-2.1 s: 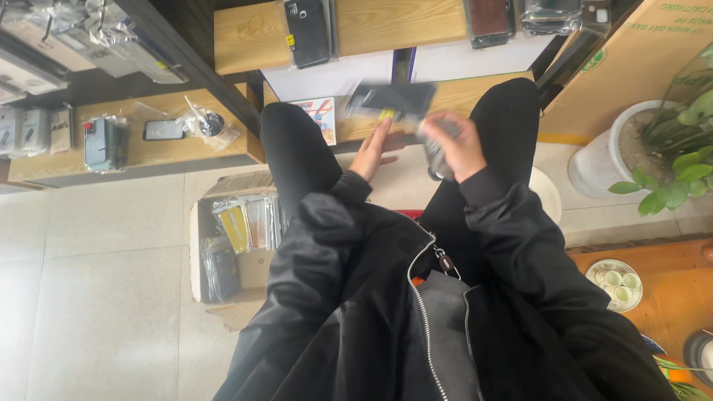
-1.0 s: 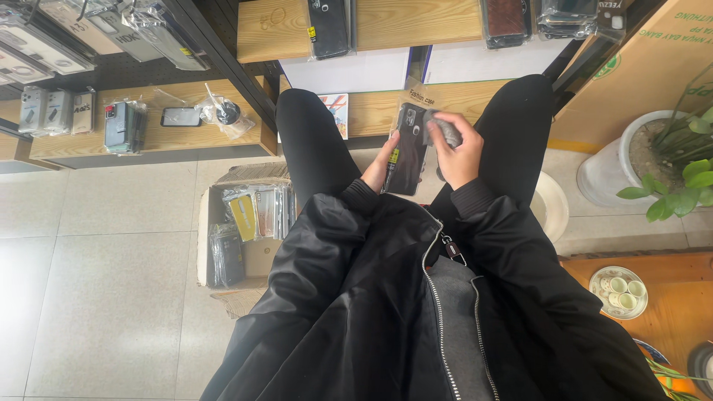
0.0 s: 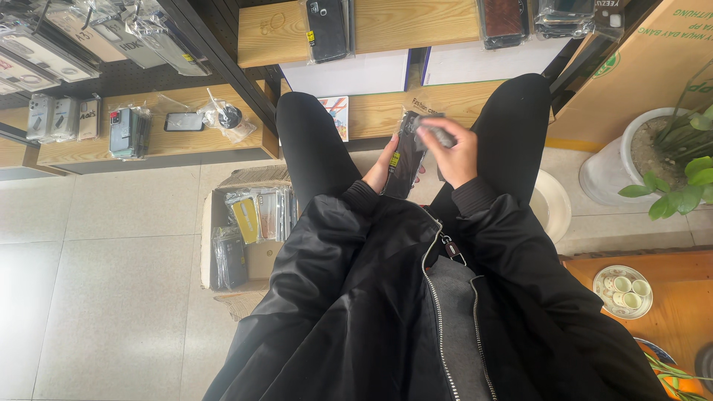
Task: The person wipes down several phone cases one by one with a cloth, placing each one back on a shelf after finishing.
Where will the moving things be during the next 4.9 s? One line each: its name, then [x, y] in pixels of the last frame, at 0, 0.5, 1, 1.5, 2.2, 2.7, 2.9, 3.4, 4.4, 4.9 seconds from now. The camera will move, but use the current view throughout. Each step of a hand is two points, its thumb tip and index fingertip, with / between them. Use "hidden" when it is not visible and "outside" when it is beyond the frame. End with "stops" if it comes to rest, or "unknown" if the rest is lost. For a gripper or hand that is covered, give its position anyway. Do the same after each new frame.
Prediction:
black phone case in clear plastic sleeve: [405, 154] [403, 159] [400, 155] [397, 146] [405, 154] [395, 144] [392, 141] [388, 140] [400, 150] [399, 160]
grey cleaning cloth: [436, 136] [424, 145] [418, 148] [423, 145] [434, 135] [428, 138] [428, 142] [424, 142] [423, 145] [419, 148]
left hand: [395, 135]/[422, 157] [388, 132]/[411, 150] [383, 130]/[406, 147] [389, 127]/[384, 140] [401, 124]/[397, 140] [380, 125]/[378, 137] [374, 121]/[373, 131] [368, 124]/[367, 128] [382, 133]/[403, 135] [382, 139]/[384, 136]
right hand: [419, 130]/[420, 123] [407, 143]/[405, 135] [400, 147]/[398, 140] [406, 140]/[407, 133] [420, 128]/[423, 119] [415, 131]/[416, 123] [412, 136]/[414, 129] [408, 138]/[410, 129] [408, 142]/[407, 134] [404, 146]/[401, 139]

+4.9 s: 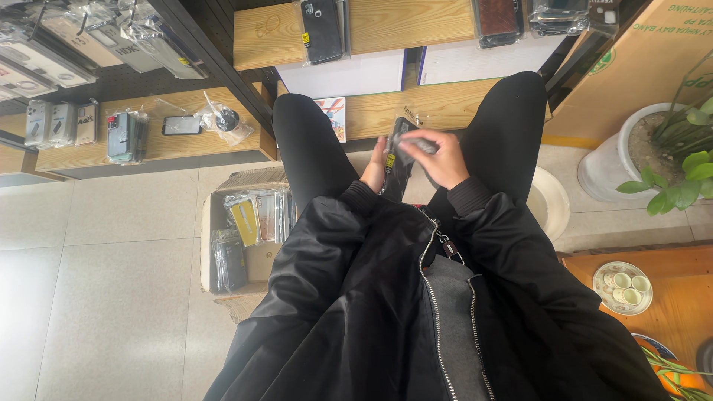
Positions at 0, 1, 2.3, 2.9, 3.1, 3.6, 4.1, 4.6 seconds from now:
black phone case in clear plastic sleeve: [398, 159] [392, 148] [385, 139] [388, 139] [407, 150] [405, 147] [407, 147] [382, 136]
grey cleaning cloth: [417, 147] [409, 159] [422, 147] [422, 146] [440, 134] [440, 137] [441, 136] [421, 155]
left hand: [380, 138]/[382, 136] [358, 132]/[378, 136] [368, 123]/[379, 123] [370, 125]/[370, 125] [416, 147]/[411, 135] [409, 157]/[406, 140] [409, 158]/[405, 140] [379, 131]/[376, 126]
right hand: [402, 146]/[398, 138] [394, 158]/[391, 151] [405, 138]/[409, 128] [406, 138]/[409, 128] [424, 121]/[430, 114] [427, 120]/[430, 113] [429, 121]/[432, 114] [398, 143]/[401, 134]

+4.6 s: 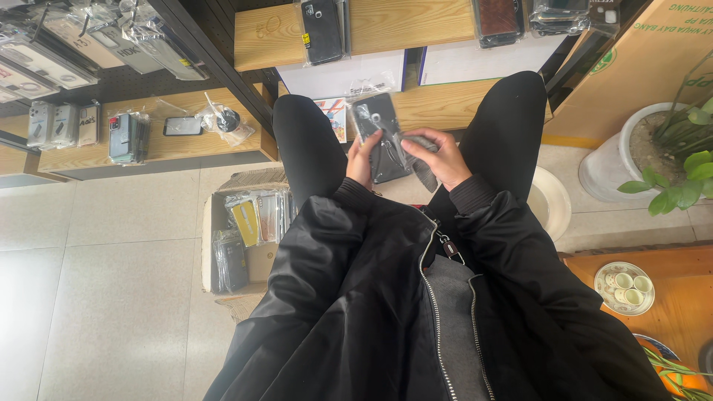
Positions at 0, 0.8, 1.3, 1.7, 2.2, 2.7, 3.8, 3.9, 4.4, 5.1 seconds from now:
black phone case in clear plastic sleeve: [381, 136] [370, 134] [406, 157] [401, 157] [396, 158] [378, 144] [375, 135] [387, 141] [381, 137] [396, 153]
grey cleaning cloth: [420, 155] [418, 158] [439, 135] [434, 137] [415, 148] [396, 175] [410, 158] [419, 147] [415, 151] [422, 139]
left hand: [379, 131]/[376, 126] [371, 122]/[369, 117] [424, 142]/[427, 147] [385, 136]/[411, 147] [379, 132]/[406, 143] [360, 125]/[383, 131] [350, 127]/[373, 128] [368, 132]/[385, 136] [357, 128]/[369, 130] [391, 137]/[409, 137]
right hand: [397, 143]/[400, 134] [396, 149]/[397, 139] [425, 122]/[429, 113] [419, 124]/[422, 116] [397, 145]/[394, 138] [381, 185]/[376, 176] [397, 149]/[397, 141] [408, 135]/[411, 128] [402, 141]/[405, 135] [409, 136]/[413, 128]

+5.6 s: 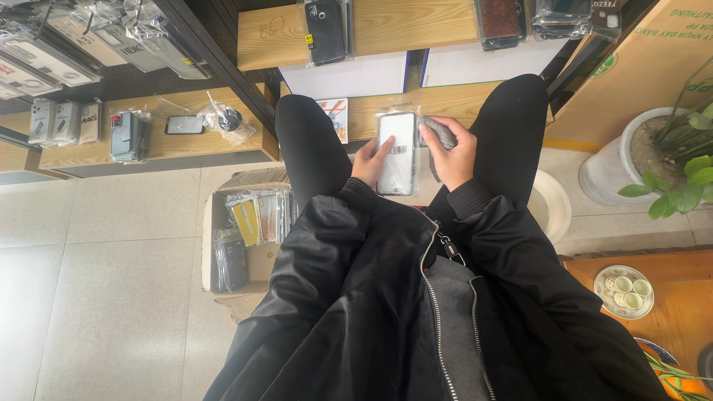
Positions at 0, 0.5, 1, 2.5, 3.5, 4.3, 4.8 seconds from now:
black phone case in clear plastic sleeve: [397, 151] [405, 149] [377, 137] [403, 160] [403, 154] [407, 159] [403, 153]
grey cleaning cloth: [439, 135] [441, 134] [411, 156] [424, 145] [409, 157] [426, 140] [413, 154]
left hand: [392, 142]/[388, 144] [398, 134]/[397, 130] [360, 128]/[368, 132] [378, 137]/[412, 150] [367, 135]/[376, 132] [377, 135]/[416, 145] [369, 132]/[404, 135]
right hand: [421, 126]/[425, 119] [426, 124]/[431, 117] [394, 156]/[392, 149] [404, 140]/[404, 134] [391, 160]/[389, 151] [410, 138]/[409, 130] [395, 154]/[393, 146]

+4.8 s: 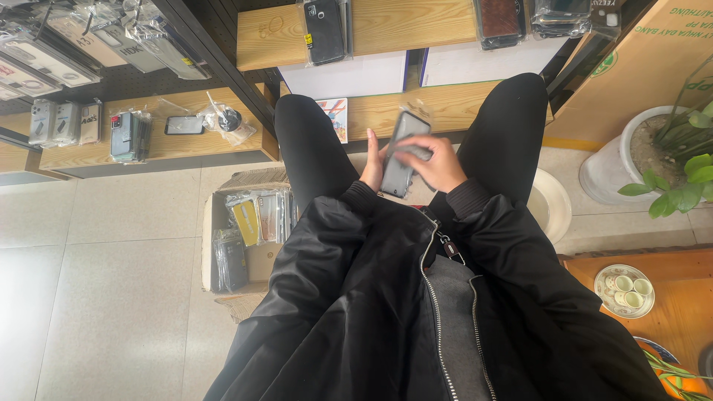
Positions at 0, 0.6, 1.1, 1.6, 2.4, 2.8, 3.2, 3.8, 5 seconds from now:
black phone case in clear plastic sleeve: [403, 153] [403, 151] [396, 146] [396, 147] [404, 153] [395, 145] [384, 139] [379, 137] [409, 155]
grey cleaning cloth: [413, 154] [410, 154] [405, 160] [407, 158] [433, 136] [415, 151] [408, 162] [411, 156] [441, 133]
left hand: [369, 132]/[404, 134] [369, 131]/[405, 131] [358, 132]/[382, 133] [364, 129]/[386, 131] [376, 134]/[410, 137] [369, 123]/[394, 125] [364, 126]/[365, 126] [367, 127]/[366, 130] [385, 136]/[419, 148]
right hand: [395, 154]/[393, 146] [391, 157]/[390, 148] [387, 167]/[386, 158] [391, 165]/[390, 156] [415, 133]/[417, 125] [397, 150]/[397, 144] [393, 166]/[392, 159] [395, 159]/[394, 151] [422, 123]/[425, 116]

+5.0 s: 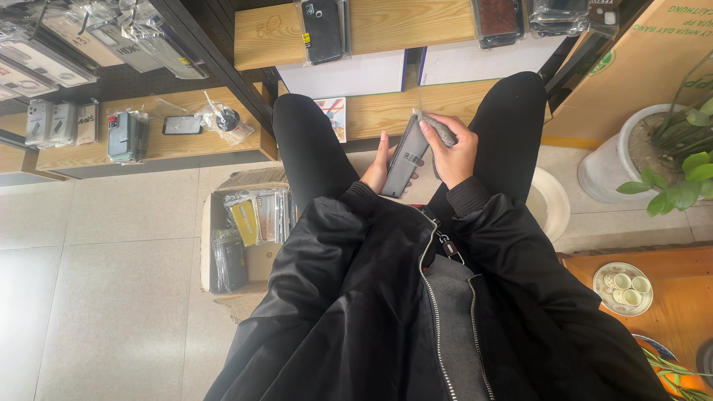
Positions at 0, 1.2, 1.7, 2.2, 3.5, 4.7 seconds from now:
black phone case in clear plastic sleeve: [407, 155] [396, 145] [383, 138] [385, 138] [417, 155] [398, 126]
grey cleaning cloth: [439, 133] [402, 162] [411, 153] [423, 146] [445, 133] [422, 163]
left hand: [383, 136]/[417, 147] [355, 133]/[381, 133] [373, 129]/[372, 128] [379, 118]/[377, 126] [416, 162]/[414, 153] [412, 140]/[389, 112]
right hand: [420, 122]/[423, 116] [385, 170]/[381, 161] [394, 152]/[393, 145] [406, 139]/[407, 132] [428, 120]/[431, 114] [419, 130]/[408, 131]

